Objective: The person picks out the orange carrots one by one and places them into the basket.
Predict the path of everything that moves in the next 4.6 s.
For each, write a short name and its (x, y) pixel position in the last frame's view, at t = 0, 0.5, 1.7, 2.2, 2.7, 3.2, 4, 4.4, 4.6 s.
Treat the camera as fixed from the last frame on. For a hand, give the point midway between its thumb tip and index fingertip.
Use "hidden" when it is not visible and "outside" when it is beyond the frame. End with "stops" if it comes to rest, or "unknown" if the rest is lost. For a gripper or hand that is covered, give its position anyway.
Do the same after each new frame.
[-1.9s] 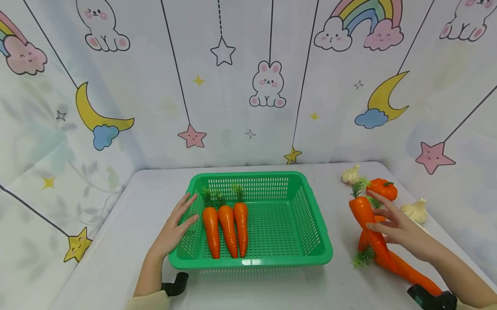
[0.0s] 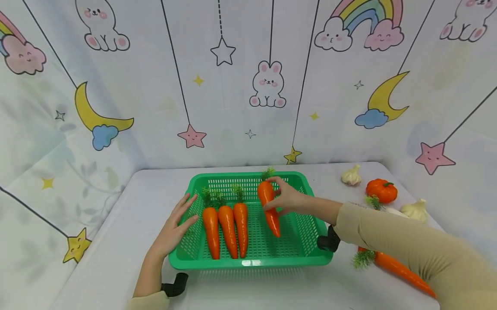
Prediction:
orange carrot with green top: (270, 208) (258, 219) (254, 227) stops
right hand: (267, 195) (255, 208) (262, 202) (294, 195) (344, 202) (378, 222) (388, 248) (391, 261) (393, 264)

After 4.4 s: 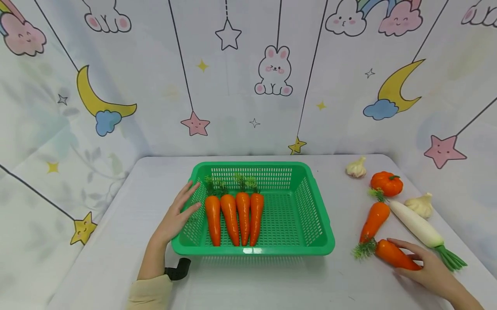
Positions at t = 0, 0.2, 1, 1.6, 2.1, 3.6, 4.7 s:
orange carrot with green top: (406, 262) (406, 263) (395, 261) (366, 232) (326, 214) (280, 215) (273, 218)
right hand: (392, 256) (394, 258) (391, 242) (366, 207) (325, 190) (277, 198) (274, 205)

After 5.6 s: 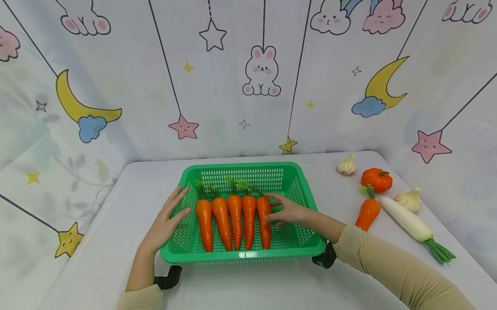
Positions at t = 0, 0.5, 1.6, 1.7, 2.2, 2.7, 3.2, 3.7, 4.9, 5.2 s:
orange carrot with green top: (367, 217) (367, 217) (367, 217) (367, 217) (367, 217) (367, 217) (367, 217) (364, 221) (318, 202) (301, 203)
right hand: (266, 207) (266, 207) (286, 201) (294, 198) (346, 191) (374, 198) (372, 205) (366, 208) (318, 182) (300, 184)

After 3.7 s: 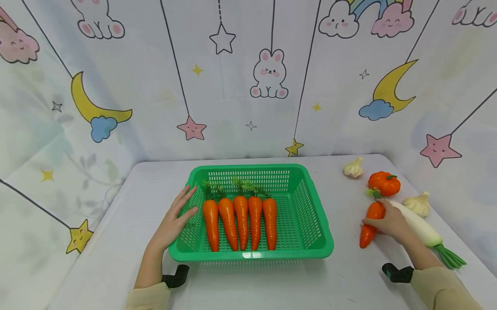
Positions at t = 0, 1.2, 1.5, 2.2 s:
orange carrot with green top: (372, 223) (327, 202) (310, 203) (293, 211)
right hand: (373, 211) (325, 184) (306, 186) (288, 195)

